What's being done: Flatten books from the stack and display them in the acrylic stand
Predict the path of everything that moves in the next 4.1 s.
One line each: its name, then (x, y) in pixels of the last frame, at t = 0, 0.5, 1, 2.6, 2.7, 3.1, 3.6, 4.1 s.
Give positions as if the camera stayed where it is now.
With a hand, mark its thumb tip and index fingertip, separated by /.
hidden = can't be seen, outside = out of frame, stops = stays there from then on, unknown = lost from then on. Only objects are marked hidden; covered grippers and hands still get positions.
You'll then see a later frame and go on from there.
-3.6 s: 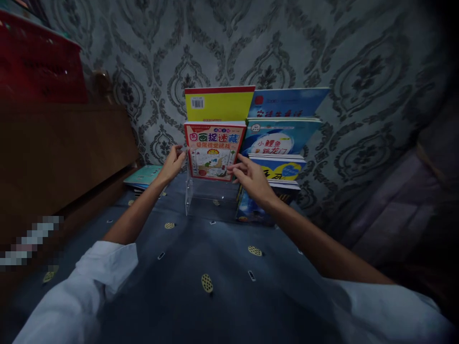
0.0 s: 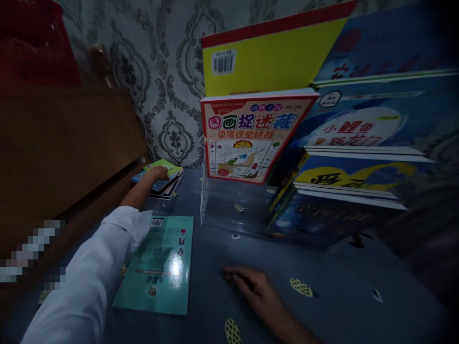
teal Journey to the West book: (159, 261) (159, 261) (159, 261) (194, 330) (201, 343) outside outside outside
left hand: (170, 180)/(168, 175) (187, 174)/(184, 170) unknown

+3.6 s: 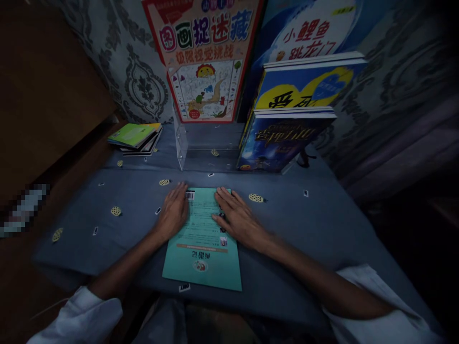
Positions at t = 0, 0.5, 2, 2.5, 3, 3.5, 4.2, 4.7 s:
teal Journey to the West book: (204, 236) (210, 234) (215, 253) (208, 241) (204, 216) (188, 218) (183, 232) (192, 251)
left hand: (186, 198)/(190, 186) (192, 201)/(196, 190) (230, 298)/(244, 258) (226, 282)/(237, 248) (221, 254)/(234, 226) (221, 247)/(229, 225) (223, 249)/(225, 224) (225, 250)/(223, 224)
right hand: (212, 216)/(210, 193) (222, 208)/(216, 194) (228, 204)/(219, 195) (226, 206)/(217, 194) (227, 206)/(217, 193) (227, 206)/(219, 193) (225, 215)/(214, 202) (223, 220)/(212, 207)

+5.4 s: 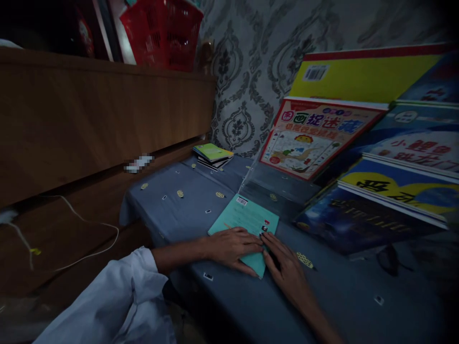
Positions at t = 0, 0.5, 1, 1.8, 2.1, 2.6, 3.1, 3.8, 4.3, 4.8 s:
teal Journey to the West book: (245, 230) (245, 231) (245, 228) (243, 227) (243, 225) (244, 226) (236, 241) (226, 262) (267, 220) (279, 219)
left hand: (257, 280)/(263, 253) (237, 213)/(244, 204) (237, 207)/(243, 198) (234, 203)/(240, 197) (234, 203)/(241, 197) (235, 203)/(241, 198) (233, 213)/(239, 206) (227, 230)/(235, 221) (222, 192)/(243, 194) unknown
right hand: (263, 251)/(257, 236) (258, 228)/(258, 217) (263, 228)/(263, 213) (260, 226)/(264, 215) (257, 245)/(259, 229) (242, 267)/(255, 236) (236, 298)/(246, 256) (236, 309)/(229, 287) (308, 231)/(291, 232) (305, 228)/(302, 215)

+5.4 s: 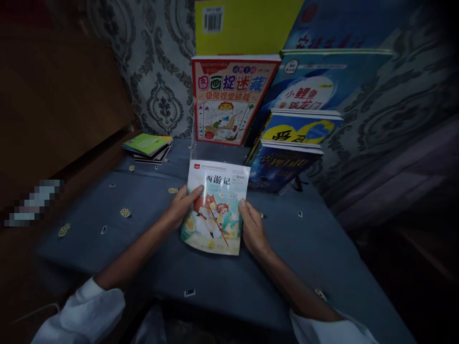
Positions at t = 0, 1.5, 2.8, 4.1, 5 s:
teal Journey to the West book: (215, 207) (208, 225) (205, 222) (210, 225) (210, 226)
left hand: (205, 186)/(204, 185) (222, 204)/(227, 196) (206, 199)/(209, 191) (219, 283)/(237, 270) (195, 240)/(204, 224)
right hand: (240, 199)/(227, 201) (242, 211)/(236, 198) (241, 212)/(236, 198) (239, 212)/(232, 204) (194, 200)/(186, 193)

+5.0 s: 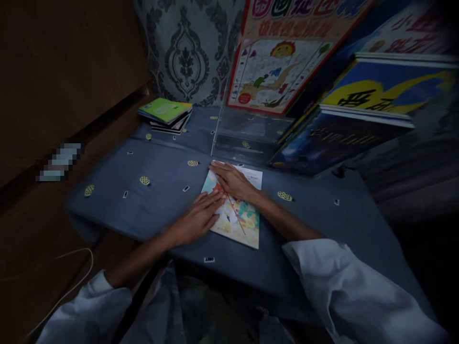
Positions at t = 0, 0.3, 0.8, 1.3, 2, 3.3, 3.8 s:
teal Journey to the West book: (233, 204) (229, 200) (230, 199) (228, 197) (230, 202) (212, 193) (213, 192)
left hand: (218, 215)/(228, 200) (200, 177)/(208, 175) (214, 186)/(219, 174) (214, 186)/(220, 175) (215, 187)/(219, 175) (239, 205)/(235, 196) (240, 204)/(236, 198)
right hand: (216, 175)/(206, 168) (208, 192)/(197, 182) (198, 235)/(181, 221) (225, 234)/(222, 208) (254, 184)/(248, 174) (263, 194)/(253, 185) (268, 195)/(255, 186)

